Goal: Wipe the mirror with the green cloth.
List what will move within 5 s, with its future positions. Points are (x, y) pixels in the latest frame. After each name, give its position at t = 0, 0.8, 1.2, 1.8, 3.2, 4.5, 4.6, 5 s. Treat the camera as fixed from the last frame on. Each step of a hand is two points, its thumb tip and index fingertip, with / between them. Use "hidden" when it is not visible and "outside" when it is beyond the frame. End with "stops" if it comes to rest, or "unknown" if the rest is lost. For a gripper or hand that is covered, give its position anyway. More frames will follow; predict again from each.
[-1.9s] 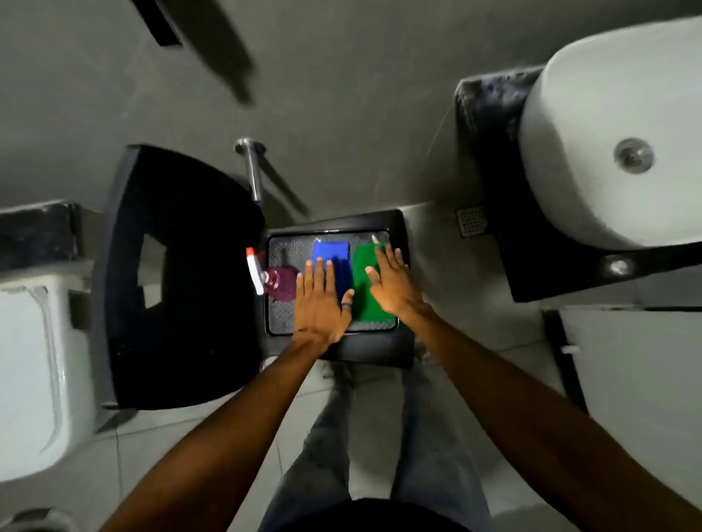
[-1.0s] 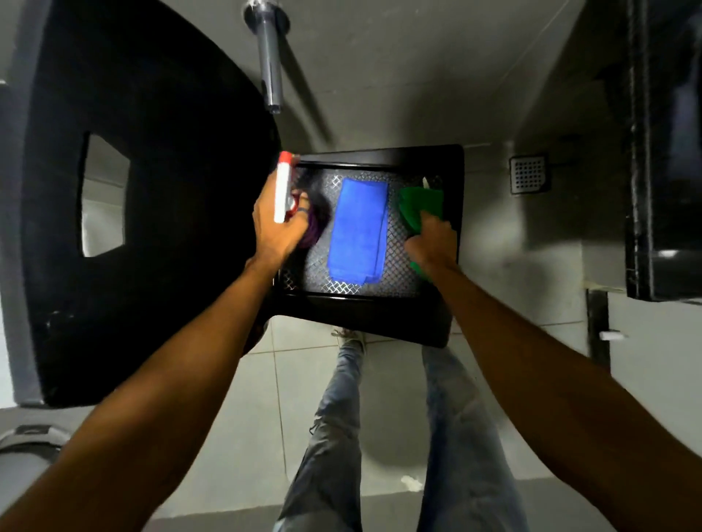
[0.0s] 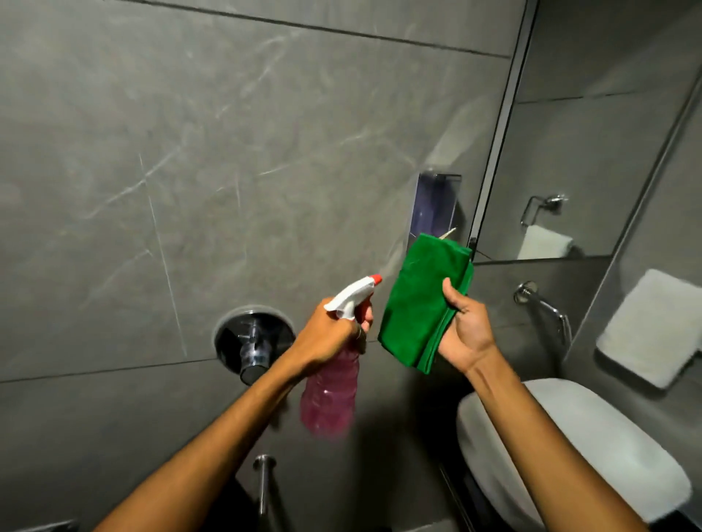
pink spray bottle: (332, 378) (344, 424) outside outside hidden hidden hidden hidden
green cloth: (424, 301) (446, 301) (417, 375) (384, 495) (560, 231) (699, 13) (685, 11) (543, 6)
left hand: (354, 336)/(382, 279) (361, 374)/(385, 309) (328, 481)/(357, 429) outside (515, 150)/(496, 162) (498, 10)/outside (500, 8)/outside (502, 21)/outside
right hand: (441, 282)/(416, 275) (462, 281)/(439, 275) (430, 350)/(407, 344) (395, 479)/(382, 475) (599, 232)/(577, 210) outside outside outside

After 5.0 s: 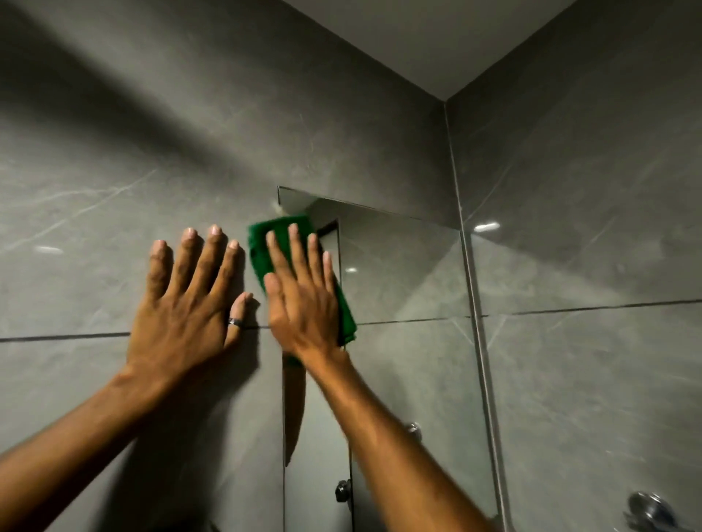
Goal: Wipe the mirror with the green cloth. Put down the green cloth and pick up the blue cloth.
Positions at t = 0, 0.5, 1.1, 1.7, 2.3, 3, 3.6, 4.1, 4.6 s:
green cloth: (298, 281) (457, 354) (325, 426) (470, 490) outside outside hidden hidden hidden
left hand: (246, 300)/(226, 244) (260, 371)/(244, 304) (271, 365)/(255, 301) (261, 423)/(256, 345) (264, 419)/(260, 347) outside unknown
right hand: (273, 275)/(277, 234) (458, 335)/(467, 317) (300, 436)/(312, 386) (460, 471)/(482, 448) outside/(348, 518) outside unknown

